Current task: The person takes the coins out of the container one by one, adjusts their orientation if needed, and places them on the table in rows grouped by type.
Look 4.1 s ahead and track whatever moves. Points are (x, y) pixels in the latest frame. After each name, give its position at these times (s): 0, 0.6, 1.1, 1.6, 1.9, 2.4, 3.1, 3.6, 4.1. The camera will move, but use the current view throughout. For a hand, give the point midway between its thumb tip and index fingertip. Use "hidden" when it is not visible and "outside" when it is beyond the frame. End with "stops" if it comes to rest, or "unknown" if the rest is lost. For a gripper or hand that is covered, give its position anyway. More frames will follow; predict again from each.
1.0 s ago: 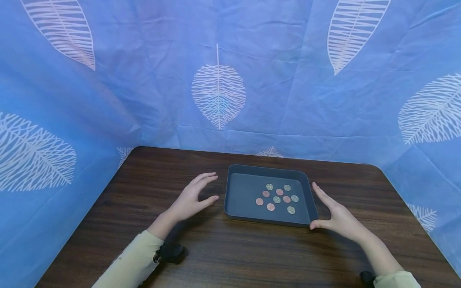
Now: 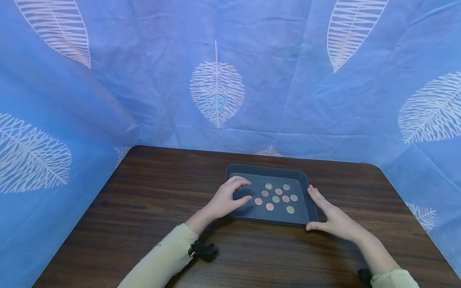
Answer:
copper penny: (259, 202) (259, 202) (259, 202) (259, 201) (258, 201) (257, 201) (257, 200) (256, 196) (243, 185)
left hand: (257, 191) (265, 188) (269, 194) (269, 199) (267, 200) (266, 201) (266, 204) (265, 198) (252, 187)

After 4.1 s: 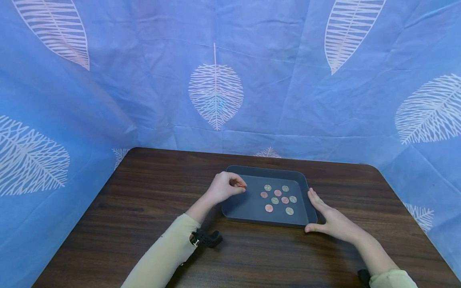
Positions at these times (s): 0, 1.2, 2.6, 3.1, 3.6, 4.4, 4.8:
copper penny: (242, 186) (215, 183) stops
left hand: (251, 188) (224, 183) stops

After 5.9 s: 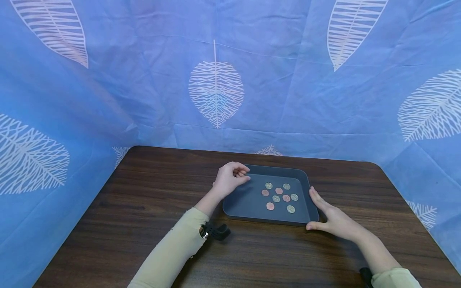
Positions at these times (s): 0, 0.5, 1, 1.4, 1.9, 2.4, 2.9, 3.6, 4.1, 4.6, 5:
left hand: (255, 175) (269, 181) (278, 186) (280, 190) (279, 197) (279, 203) stops

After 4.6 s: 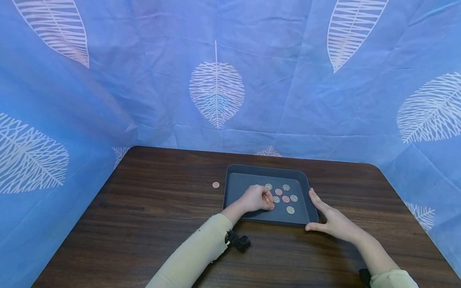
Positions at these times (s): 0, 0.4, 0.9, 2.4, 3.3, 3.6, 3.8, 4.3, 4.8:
copper penny: (271, 206) (272, 205) (272, 200) (239, 181) (218, 178) (213, 180) (210, 180) (206, 182) (206, 184)
left hand: (278, 207) (278, 206) (280, 202) (248, 181) (227, 177) (221, 178) (218, 178) (215, 180) (214, 182)

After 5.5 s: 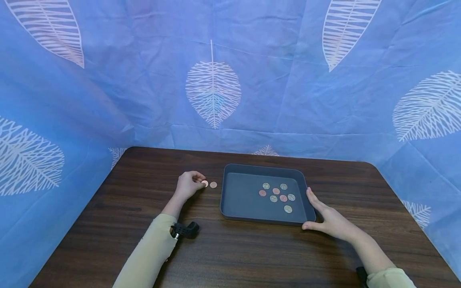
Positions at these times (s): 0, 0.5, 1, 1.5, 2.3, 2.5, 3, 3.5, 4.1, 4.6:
left hand: (211, 181) (211, 182) (213, 179) (226, 172) (254, 175) (258, 177) (270, 181) (270, 185) (271, 191) (271, 192)

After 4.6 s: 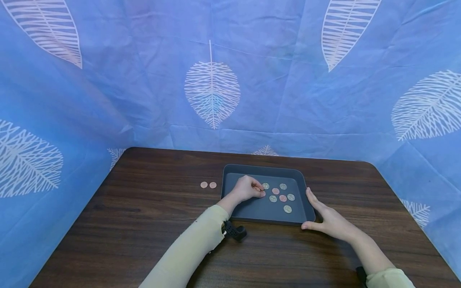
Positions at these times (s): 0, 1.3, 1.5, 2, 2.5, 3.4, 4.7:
copper penny: (262, 194) (263, 196) (263, 196) (262, 195) (264, 191) (238, 175) (196, 177)
left hand: (270, 192) (270, 196) (269, 195) (270, 194) (272, 192) (246, 176) (203, 175)

